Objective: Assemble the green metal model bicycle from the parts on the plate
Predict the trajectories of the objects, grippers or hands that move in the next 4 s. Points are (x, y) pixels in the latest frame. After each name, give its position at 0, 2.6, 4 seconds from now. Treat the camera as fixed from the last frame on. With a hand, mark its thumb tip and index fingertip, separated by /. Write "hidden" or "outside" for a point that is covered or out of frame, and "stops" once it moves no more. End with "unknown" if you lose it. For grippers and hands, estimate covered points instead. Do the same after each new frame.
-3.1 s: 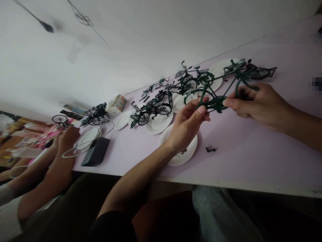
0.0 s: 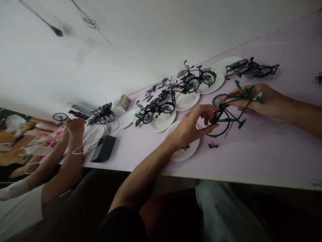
green model bicycle frame: (231, 113) (220, 118) (222, 119)
left hand: (218, 126)/(218, 111) (195, 106)/(202, 105) (180, 105)/(185, 115)
right hand: (225, 105)/(226, 101) (233, 113)/(224, 109) (237, 115)/(230, 110)

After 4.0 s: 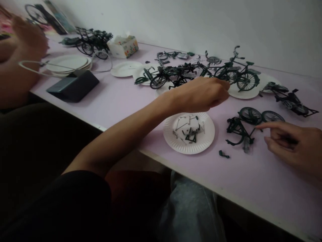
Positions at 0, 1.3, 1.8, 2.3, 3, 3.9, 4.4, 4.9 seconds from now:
green model bicycle frame: (241, 133) (259, 126) (256, 127) (251, 142) (252, 142) (255, 141) stops
left hand: (214, 94)/(211, 108) (251, 120)/(246, 116) (250, 118)/(241, 117) (238, 127)/(233, 129) (233, 123)/(226, 127) (214, 106)/(206, 108) (210, 109)/(207, 110) (212, 109)/(210, 111)
right hand: (265, 138)/(255, 129) (277, 124)/(280, 122) (277, 127)/(275, 125) (262, 135)/(260, 136) (256, 136)/(259, 138) (282, 126)/(266, 117) (274, 121)/(281, 119) (270, 129)/(269, 126)

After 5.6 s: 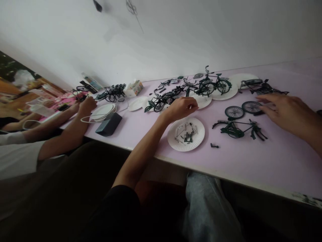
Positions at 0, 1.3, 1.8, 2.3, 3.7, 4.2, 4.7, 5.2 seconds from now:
black spoked model wheel: (253, 107) hidden hidden (260, 107) (260, 108) (260, 107) (257, 109) (257, 109)
left hand: (196, 107)/(196, 110) (180, 131)/(185, 128) (184, 127)/(187, 126) (176, 128)/(178, 128) (182, 133)/(182, 131) (174, 127)/(180, 122) (177, 126)/(180, 121) (216, 135)/(224, 131)

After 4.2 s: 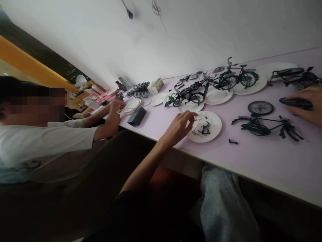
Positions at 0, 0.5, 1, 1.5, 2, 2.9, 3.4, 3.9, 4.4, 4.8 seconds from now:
black spoked model wheel: (296, 103) (289, 103) stops
left hand: (192, 121)/(198, 116) (195, 120)/(198, 115) (236, 130)/(246, 125) (200, 122)/(201, 120) (199, 129)/(200, 127) (204, 124)/(207, 125) (198, 118)/(198, 120) (214, 119)/(213, 122) (218, 114)/(223, 118) (249, 96)/(252, 97)
right hand: (286, 106)/(283, 101) (271, 105)/(270, 107) (241, 130)/(238, 135) (297, 92)/(293, 67) (286, 95)/(287, 84) (294, 95)/(280, 92) (307, 92)/(288, 87) (293, 93)/(295, 84) unknown

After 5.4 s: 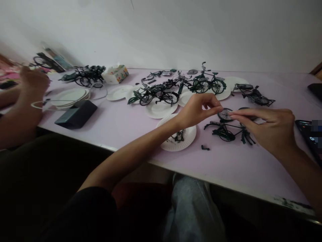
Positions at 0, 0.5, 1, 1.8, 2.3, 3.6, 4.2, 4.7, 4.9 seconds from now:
thin silver metal pin: (226, 112) (227, 113) (226, 115) (230, 117) (225, 122) (231, 118) (239, 113) (230, 120) (230, 116)
tiny metal fastener: hidden hidden hidden hidden hidden (177, 114) (213, 104) (220, 119) (219, 117)
left hand: (226, 108)/(219, 111) (228, 111)/(221, 114) (228, 112)/(222, 115) (233, 115)/(226, 116) (218, 117)/(216, 114) (176, 118)/(178, 118) (215, 108)/(210, 93) (221, 114)/(216, 103) (219, 112)/(215, 99)
right hand: (233, 115)/(230, 114) (231, 116)/(228, 116) (230, 118)/(227, 118) (228, 118)/(228, 114) (229, 121)/(226, 119) (239, 116)/(233, 118) (238, 111)/(240, 110) (228, 113)/(230, 111) (230, 112)/(231, 111)

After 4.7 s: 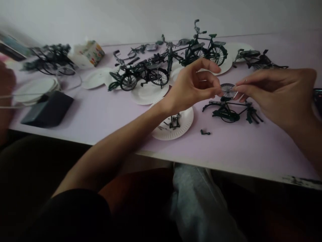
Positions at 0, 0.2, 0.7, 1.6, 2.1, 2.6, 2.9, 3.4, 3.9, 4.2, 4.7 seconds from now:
thin silver metal pin: (235, 95) (235, 90) (233, 92) (237, 87) (238, 86) (234, 88) (233, 88) (231, 96) (224, 101) (231, 95) hidden
tiny metal fastener: (222, 95) (221, 93) (219, 88) (219, 84) (220, 86) (219, 87) (218, 87) (222, 88) (220, 83) hidden hidden
left hand: (224, 88)/(216, 74) (221, 86)/(215, 69) (221, 85)/(213, 70) (219, 83)/(202, 75) (224, 83)/(204, 75) (225, 87)/(206, 76) (224, 85)/(206, 76) (221, 84)/(208, 78) (222, 81)/(208, 79) (230, 97)/(228, 93) (233, 91)/(229, 97)
right hand: (233, 86)/(235, 83) (236, 84)/(238, 83) (235, 84)/(235, 84) (239, 81)/(243, 77) (240, 78)/(246, 78) (237, 80)/(243, 78) (237, 81)/(243, 78) (233, 89)/(233, 86) (226, 100)/(229, 96) (230, 96)/(234, 92) (231, 95)/(235, 92)

